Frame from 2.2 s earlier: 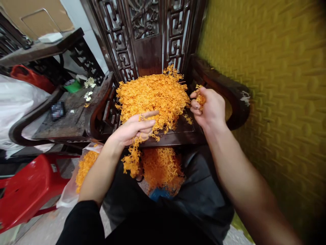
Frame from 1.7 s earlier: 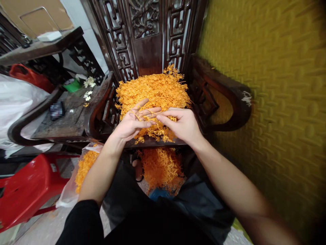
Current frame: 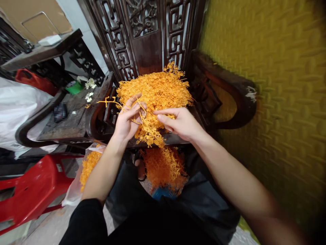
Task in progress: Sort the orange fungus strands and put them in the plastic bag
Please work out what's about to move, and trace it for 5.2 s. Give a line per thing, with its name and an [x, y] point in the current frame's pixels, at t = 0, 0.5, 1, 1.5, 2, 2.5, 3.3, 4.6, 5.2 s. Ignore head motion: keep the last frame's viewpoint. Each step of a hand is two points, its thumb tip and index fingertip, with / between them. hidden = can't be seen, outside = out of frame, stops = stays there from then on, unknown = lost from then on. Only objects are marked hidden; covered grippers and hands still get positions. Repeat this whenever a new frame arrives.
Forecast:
orange branched fungus sprig: [144, 120] [151, 121] [143, 118] [142, 116] [141, 118] [134, 111] [118, 104] [127, 109] [138, 114]
handful of orange fungus bits: [171, 117] [169, 114] [187, 104] [181, 108] [175, 113] [168, 118] [172, 116] [186, 113] [170, 116]
left hand: [143, 105]/[142, 96] [164, 124]/[157, 118] [148, 111]/[144, 110] [149, 107]/[150, 106] [146, 107]/[141, 108] [137, 100]/[130, 103] [129, 98]/[125, 101] [142, 107]/[135, 108] [150, 111]/[139, 113]
right hand: [155, 117]/[153, 115] [154, 110]/[160, 114] [179, 95]/[180, 93] [149, 122]/[148, 111] [152, 122]/[150, 122] [157, 114]/[158, 118] [159, 114]/[164, 113] [168, 110]/[164, 100] [160, 112]/[161, 113]

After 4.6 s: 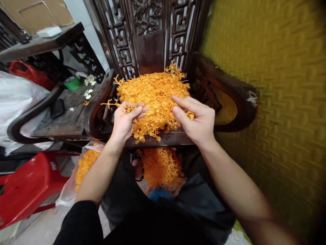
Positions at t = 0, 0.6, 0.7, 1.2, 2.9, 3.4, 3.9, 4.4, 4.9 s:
orange branched fungus sprig: [128, 108] [139, 114] [138, 113] [106, 99] [120, 105] [133, 112] [123, 101] [142, 113] [125, 101]
handful of orange fungus bits: [189, 115] [173, 117] [180, 114] [225, 93] hidden [154, 123] [181, 117] [168, 117] [192, 107]
left hand: [144, 107]/[136, 108] [152, 111]/[141, 113] [151, 109]/[140, 112] [129, 94]/[120, 98] [141, 101]/[139, 105] [142, 97]/[141, 107] [130, 86]/[132, 103] [157, 99]/[148, 110] [142, 93]/[132, 108]
right hand: [172, 110]/[168, 101] [162, 113]/[163, 113] [167, 110]/[168, 112] [203, 85]/[202, 92] unknown

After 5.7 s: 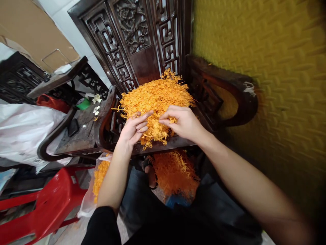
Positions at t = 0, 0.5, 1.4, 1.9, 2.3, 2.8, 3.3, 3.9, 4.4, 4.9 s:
orange branched fungus sprig: [137, 117] [137, 117] [136, 116] [111, 110] [118, 112] [110, 115] [110, 116] hidden hidden hidden
handful of orange fungus bits: [172, 120] [171, 123] [173, 116] [186, 110] [174, 124] [167, 130] [150, 136] [169, 125] [167, 132] [170, 128]
left hand: [147, 117]/[141, 116] [149, 119]/[141, 118] [152, 114]/[140, 117] [128, 107]/[121, 113] [134, 106]/[126, 114] [118, 105]/[118, 112] [124, 104]/[119, 114] [137, 117]/[128, 100] [137, 114]/[138, 117] [144, 119]/[143, 122]
right hand: [159, 122]/[158, 121] [161, 124]/[161, 124] [158, 115]/[158, 118] [169, 106]/[175, 114] [165, 116]/[159, 109] [156, 123]/[152, 120] [139, 143]/[141, 130] [155, 119]/[162, 128] [156, 124]/[166, 135] [157, 119]/[152, 116]

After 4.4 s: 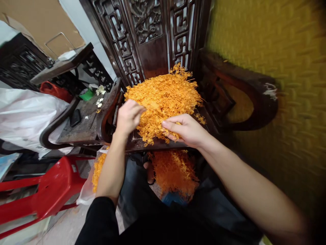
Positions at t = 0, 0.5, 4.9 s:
left hand: [142, 110]/[143, 113] [150, 116]/[148, 119] [95, 161]/[97, 152]
right hand: [163, 122]/[172, 134] [165, 117]/[158, 114] [163, 133]/[161, 128]

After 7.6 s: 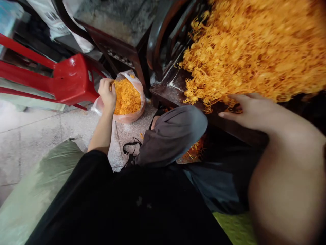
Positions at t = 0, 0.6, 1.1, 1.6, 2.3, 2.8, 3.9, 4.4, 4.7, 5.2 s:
orange branched fungus sprig: hidden hidden hidden hidden hidden hidden hidden hidden outside [291, 88]
left hand: [113, 88]/[115, 83] [221, 41]/[237, 29] [245, 74]/[254, 63] [254, 72]/[244, 68] outside outside outside [293, 83]/[316, 43] [268, 71]/[302, 43] [308, 64]/[285, 62]
right hand: [217, 112]/[228, 95] [245, 87]/[241, 87] unknown

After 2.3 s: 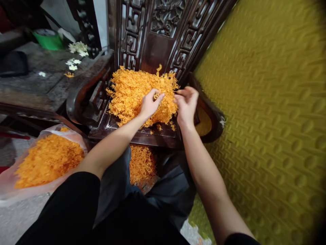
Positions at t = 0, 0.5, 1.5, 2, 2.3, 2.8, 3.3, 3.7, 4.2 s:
orange branched fungus sprig: hidden hidden [189, 68] [176, 89] [168, 102] [154, 126] [141, 130] [144, 132] [145, 127]
left hand: [163, 95]/[161, 97] [144, 82]/[144, 85] [174, 103]/[158, 92] [165, 115]/[162, 101] [153, 113]/[156, 102] [153, 116]/[149, 114] [153, 113]/[145, 117] [158, 121]/[154, 118] [150, 112]/[144, 110]
right hand: [175, 96]/[181, 85] [157, 109]/[160, 96] [184, 67]/[185, 74] unknown

